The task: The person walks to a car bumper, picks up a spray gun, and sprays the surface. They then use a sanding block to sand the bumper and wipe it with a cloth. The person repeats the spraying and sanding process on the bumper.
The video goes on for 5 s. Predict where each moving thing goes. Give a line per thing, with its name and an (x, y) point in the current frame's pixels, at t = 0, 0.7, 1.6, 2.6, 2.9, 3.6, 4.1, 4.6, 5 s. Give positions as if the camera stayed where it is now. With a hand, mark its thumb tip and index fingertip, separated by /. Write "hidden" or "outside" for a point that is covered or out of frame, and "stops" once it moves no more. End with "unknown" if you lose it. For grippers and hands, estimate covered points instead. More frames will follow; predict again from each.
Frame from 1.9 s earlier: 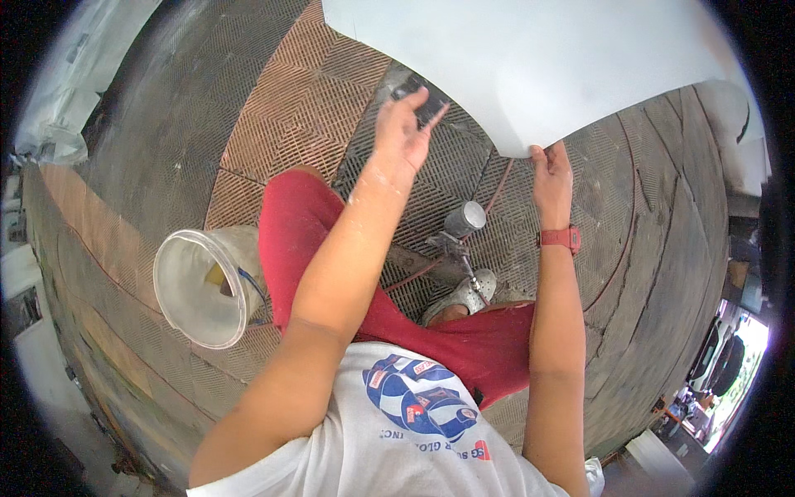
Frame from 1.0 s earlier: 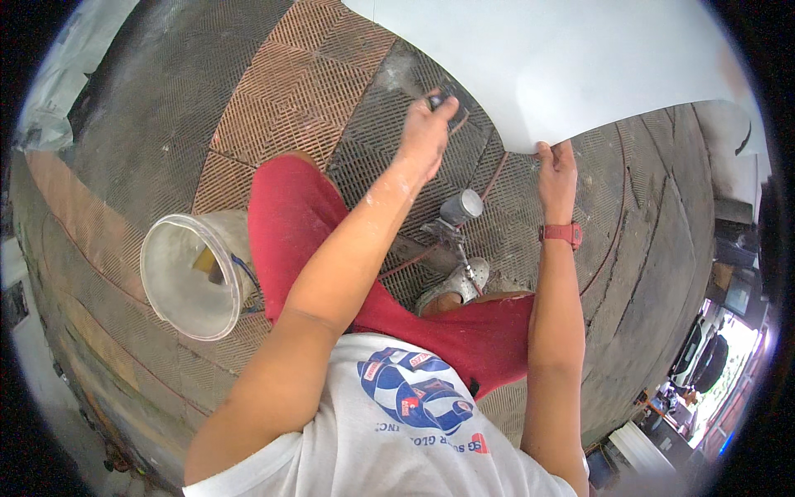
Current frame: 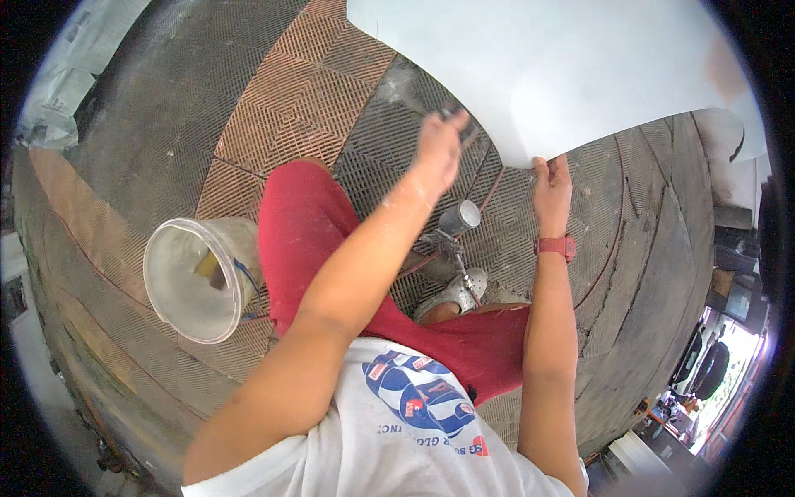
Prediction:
black sandpaper pad: (455, 121) (375, 64) (483, 163) (332, 35) (432, 119) (379, 126) (177, 307) (197, 306) (193, 312)
dark blue cloth: hidden hidden hidden (216, 263) (216, 263) (216, 263) (216, 263) (226, 245) (221, 261)
left hand: (468, 115)/(466, 105) (375, 49)/(371, 37) (491, 167)/(489, 159) (333, 27)/(337, 21) (438, 107)/(439, 103) (370, 128)/(379, 114) (177, 301)/(167, 289) (204, 318)/(188, 302) (193, 313)/(184, 301)
right hand: (536, 161)/(543, 150) (534, 155)/(539, 143) (528, 155)/(536, 142) (527, 157)/(534, 141) (525, 155)/(533, 140) (538, 159)/(544, 147) (257, 215)/(244, 190) (239, 284)/(247, 278) (252, 284)/(256, 277)

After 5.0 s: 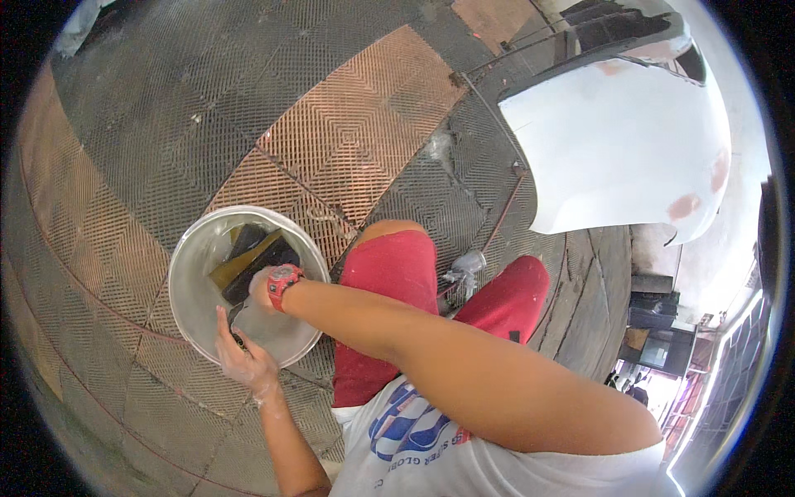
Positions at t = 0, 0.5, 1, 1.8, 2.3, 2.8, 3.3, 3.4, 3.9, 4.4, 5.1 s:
black sandpaper pad: (235, 326) (230, 322) (229, 319) (227, 315) (224, 320) (227, 319) (226, 321) (227, 324) (227, 320) (224, 318) (216, 308)
dark blue cloth: (249, 266) (245, 291) (249, 290) (245, 273) (257, 300) (269, 323) (256, 292) (257, 292) (258, 288) (250, 259) (483, 192)
left hand: (235, 326)/(220, 309) (228, 323)/(217, 306) (227, 321)/(217, 306) (227, 319)/(217, 307) (223, 321)/(215, 305) (226, 320)/(218, 305) (228, 319)/(218, 306) (227, 319)/(217, 306) (227, 320)/(217, 305) (223, 318)/(213, 307) (214, 310)/(204, 302)
right hand: (270, 299)/(271, 292) (269, 301)/(262, 285) (272, 299)/(265, 291) (251, 278)/(243, 273) (257, 307)/(251, 281) (275, 320)/(265, 318) (246, 306)/(257, 289) (242, 306)/(260, 292) (254, 291)/(260, 292) (254, 293)/(243, 262) (495, 194)/(500, 197)

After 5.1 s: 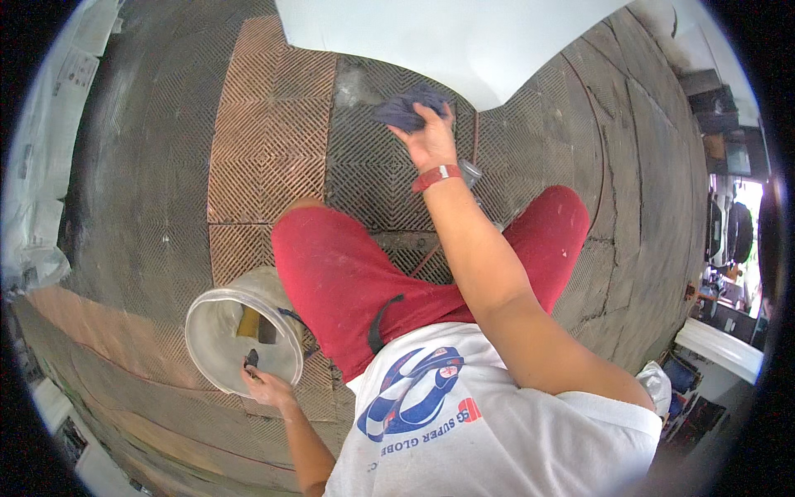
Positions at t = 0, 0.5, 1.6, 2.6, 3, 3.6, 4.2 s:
black sandpaper pad: (251, 363) (251, 359) (221, 357) (345, 126) (364, 119) (372, 124) (376, 139)
dark blue cloth: (410, 109) (461, 103) (303, 123) (322, 119) (380, 138) (385, 146) (352, 138)
silver spray gun with red hose: (470, 176) (470, 176) (470, 176) (459, 198) (478, 221) (480, 232) (481, 232)
left hand: (247, 367)/(243, 362) (246, 362)/(242, 358) (215, 363)/(212, 353) (327, 123)/(337, 117) (347, 116)/(360, 110) (356, 119)/(364, 116) (362, 126)/(359, 126)
right hand: (415, 106)/(437, 98) (475, 112)/(470, 98) (306, 125)/(303, 98) (468, 211)/(471, 195) (483, 239)/(487, 231) (481, 251)/(488, 241) (508, 239)/(519, 217)

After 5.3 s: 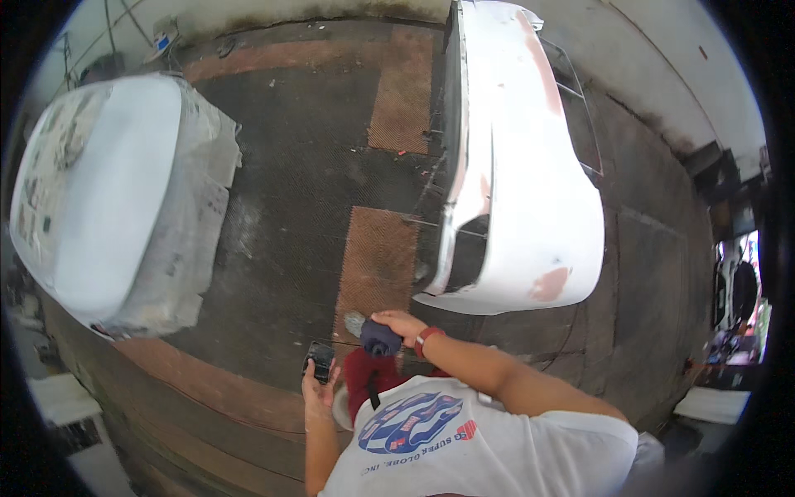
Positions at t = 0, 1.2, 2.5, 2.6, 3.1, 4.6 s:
black sandpaper pad: (319, 362) hidden outside outside outside (456, 34)
dark blue cloth: (380, 337) (363, 66) (381, 37) (375, 35) (400, 12) (429, 25)
left hand: (307, 358)/(318, 354) (233, 141)/(238, 153) outside outside outside (459, 33)/(456, 36)
right hand: (371, 315)/(367, 322) (357, 60)/(367, 71) (392, 35)/(392, 47) (387, 34)/(387, 45) (414, 13)/(403, 22) (431, 29)/(431, 34)

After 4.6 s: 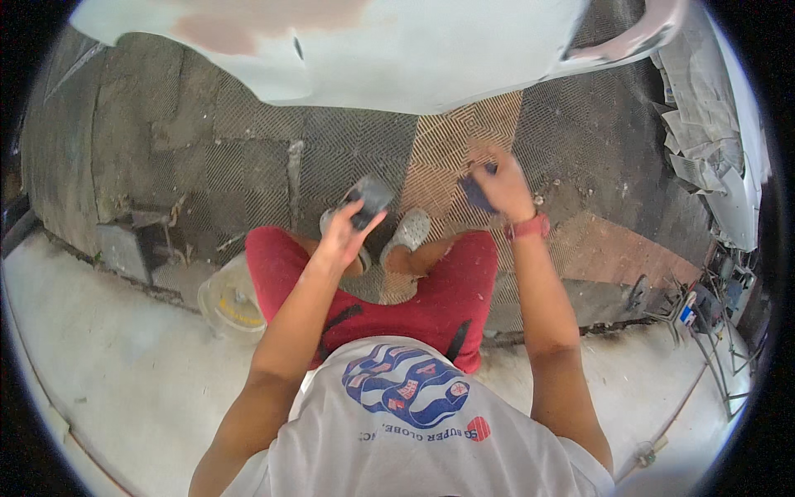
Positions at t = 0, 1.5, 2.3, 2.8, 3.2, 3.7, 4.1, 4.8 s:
black sandpaper pad: (368, 200) (289, 92) (429, 119) (289, 94) (293, 95) (337, 104) (435, 120) (281, 94)
dark blue cloth: (477, 189) (484, 121) (473, 123) (477, 122) (480, 127) (473, 125) stops
left hand: (361, 203)/(368, 196) (287, 94)/(289, 85) (424, 119)/(432, 115) (281, 98)/(283, 88) (286, 96)/(278, 87) (329, 101)/(333, 92) (435, 121)/(440, 113) (276, 97)/(278, 87)
right hand: (473, 168)/(473, 148) (470, 104)/(486, 77) (459, 104)/(475, 76) (462, 102)/(479, 74) (465, 106)/(485, 75) (459, 109)/(477, 82) (446, 107)/(467, 80) (451, 106)/(465, 77)

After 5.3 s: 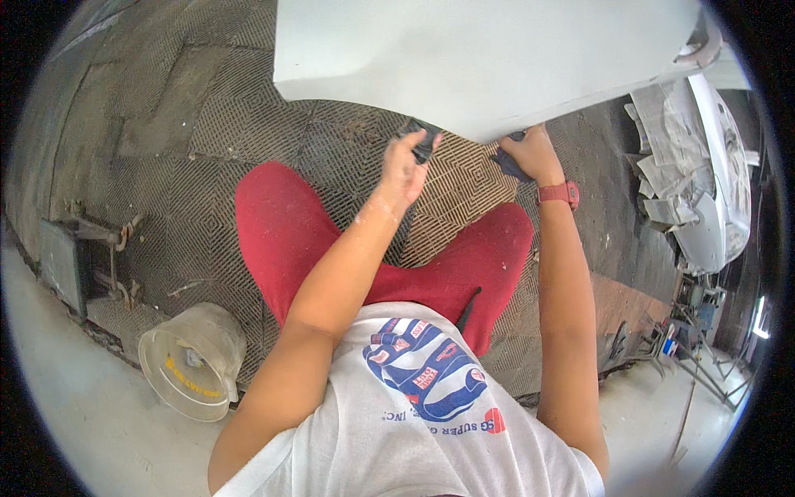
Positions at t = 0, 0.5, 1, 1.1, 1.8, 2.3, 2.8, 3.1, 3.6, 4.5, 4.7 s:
black sandpaper pad: (420, 138) (358, 149) (281, 105) (285, 108) hidden hidden hidden hidden hidden (264, 116) (265, 118)
dark blue cloth: (513, 162) (495, 175) (467, 145) (464, 143) (310, 114) (299, 103) (328, 115) (330, 119) (334, 108) (309, 152) (362, 127)
left hand: (420, 131)/(423, 124) (364, 145)/(361, 136) (282, 113)/(281, 91) (285, 115)/(283, 92) (283, 118)/(292, 88) (258, 126)/(262, 92) (257, 126)/(262, 95) (271, 121)/(276, 93) (265, 123)/(265, 99) (273, 122)/(274, 101) (264, 124)/(266, 102)
right hand: (502, 136)/(520, 108) (508, 152)/(516, 150) (489, 143)/(491, 125) (476, 141)/(484, 126) (318, 107)/(320, 104) (292, 92)/(316, 95) (343, 112)/(356, 91) (330, 111)/(338, 106) (365, 103)/(344, 94) (318, 123)/(326, 122) (382, 118)/(377, 116)

